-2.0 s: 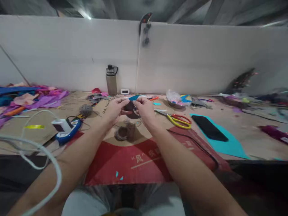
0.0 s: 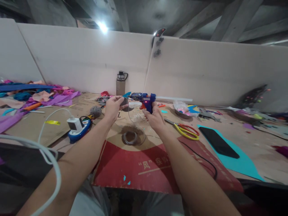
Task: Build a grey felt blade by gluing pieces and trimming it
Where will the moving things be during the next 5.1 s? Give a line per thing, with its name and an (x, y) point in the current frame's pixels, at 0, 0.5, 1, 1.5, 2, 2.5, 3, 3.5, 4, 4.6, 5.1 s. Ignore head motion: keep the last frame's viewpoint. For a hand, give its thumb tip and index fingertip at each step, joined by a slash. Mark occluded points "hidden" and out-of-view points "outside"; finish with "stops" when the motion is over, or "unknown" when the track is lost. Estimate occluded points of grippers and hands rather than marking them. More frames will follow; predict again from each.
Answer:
teal curved blade wrapped in grey yarn: (125, 100) (126, 100) (125, 100) (126, 100) (134, 106) (136, 106) (138, 107) (137, 107) (141, 109) (138, 110) (127, 101)
blue hot glue gun: hidden (147, 101) (148, 100) (153, 109) (160, 117) stops
loose coil of grey yarn: (130, 137) (130, 137) (130, 137) (130, 137) (130, 137) (130, 137) (130, 137) (130, 137) (130, 137) (130, 137) (126, 122)
left hand: (124, 97)/(124, 98) (126, 97)/(125, 98) (125, 96)/(124, 97) (125, 97)/(123, 97) (134, 106)/(134, 104) (136, 103)/(134, 103) (137, 104)/(135, 103) (138, 103)/(136, 104) (142, 110)/(140, 105) (139, 108)/(139, 104) (126, 98)/(122, 99)

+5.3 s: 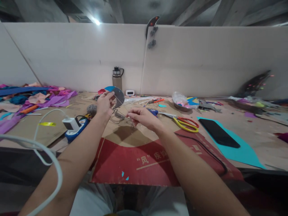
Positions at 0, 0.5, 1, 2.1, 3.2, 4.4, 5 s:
teal curved blade wrapped in grey yarn: (118, 95) (115, 87) (115, 91) (137, 107) (135, 105) (120, 96) (122, 97)
blue hot glue gun: (153, 112) (153, 112) hidden hidden hidden (151, 98) (142, 95)
loose coil of grey yarn: (119, 115) (116, 112) (118, 124) stops
left hand: (115, 92)/(110, 93) (107, 86)/(106, 88) (112, 89)/(107, 90) (136, 105)/(134, 104) (134, 102)/(132, 102) (117, 94)/(116, 94) (120, 95)/(119, 95)
right hand: (128, 114)/(127, 118) (127, 125)/(122, 125) (137, 113)/(136, 113) (145, 99)/(143, 103) (142, 100)/(142, 103) (150, 107)/(151, 105) (138, 104)/(138, 101)

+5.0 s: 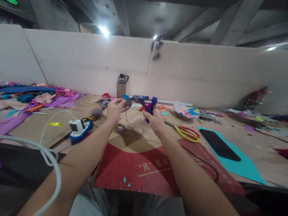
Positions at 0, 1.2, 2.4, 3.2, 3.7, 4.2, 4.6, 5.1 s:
blue hot glue gun: (148, 103) (149, 103) (149, 104) (154, 102) (154, 104) (150, 104) (147, 104) (148, 110)
right hand: (143, 110)/(143, 107) (143, 110)/(144, 105) (144, 110)/(145, 102) (148, 108)/(149, 101) (148, 109)/(149, 107) unknown

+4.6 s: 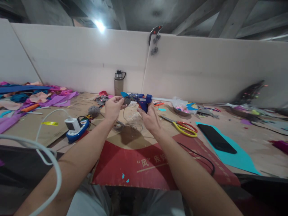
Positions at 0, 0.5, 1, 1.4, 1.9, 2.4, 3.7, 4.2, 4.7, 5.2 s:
teal curved blade wrapped in grey yarn: (126, 100) (127, 99) (129, 101) (134, 102) (136, 104) (137, 105) (139, 106) (138, 106) (141, 107) (140, 107)
blue hot glue gun: (144, 101) (145, 107) (147, 112) (148, 116) stops
left hand: (125, 99)/(124, 98) (125, 98)/(124, 98) (127, 99)/(126, 99) (132, 103)/(132, 101) (135, 104)/(133, 102) (137, 105)/(135, 104) (139, 105)/(138, 105) stops

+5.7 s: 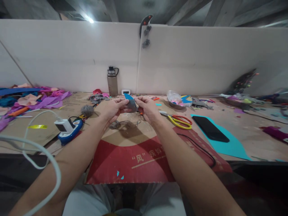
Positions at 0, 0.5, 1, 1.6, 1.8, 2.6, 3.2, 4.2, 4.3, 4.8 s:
teal curved blade wrapped in grey yarn: (131, 104) (131, 104) (132, 105) (132, 105) (133, 106) (129, 105) (121, 103) (105, 101) (108, 102) (122, 106)
left hand: (129, 100)/(129, 101) (130, 100)/(128, 102) (132, 103)/(130, 100) (131, 105)/(132, 103) (131, 105)/(132, 103) (129, 99)/(128, 99) (119, 95)/(118, 96) (100, 93)/(98, 94) (104, 93)/(102, 95) (123, 99)/(120, 101)
right hand: (135, 99)/(135, 101) (132, 102)/(134, 103) (132, 101)/(134, 102) (131, 101)/(133, 103) (132, 101)/(134, 104) (135, 100)/(138, 101) (130, 105)/(132, 106) (136, 104)/(140, 108) (133, 106)/(136, 108) (124, 107)/(123, 106)

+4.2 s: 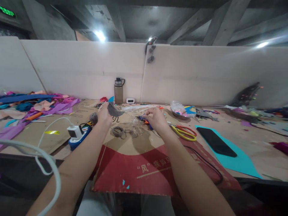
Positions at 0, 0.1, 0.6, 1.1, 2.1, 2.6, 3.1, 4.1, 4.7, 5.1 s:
teal curved blade wrapped in grey yarn: (113, 109) (116, 110) (129, 115) (126, 113) (132, 120) (125, 116) (131, 116) (123, 106) (124, 108) (124, 109)
blue hot glue gun: (145, 120) (145, 120) (145, 120) (145, 120) (145, 120) (145, 120) (145, 120) (146, 120) (152, 110) (152, 103)
left hand: (109, 102)/(107, 103) (113, 102)/(111, 104) (130, 108)/(127, 110) (125, 106)/(123, 108) (136, 113)/(134, 116) (127, 107)/(126, 109) (132, 109)/(131, 110) (118, 101)/(119, 101) (119, 103)/(120, 103) (119, 103)/(120, 104)
right hand: (142, 114)/(146, 117) (139, 115)/(142, 118) (131, 116)/(130, 115) (127, 122)/(128, 123) (139, 112)/(140, 115) (142, 109)/(142, 123) (133, 118)/(134, 118) (147, 124)/(149, 125) (152, 115)/(152, 114) (148, 111)/(151, 105)

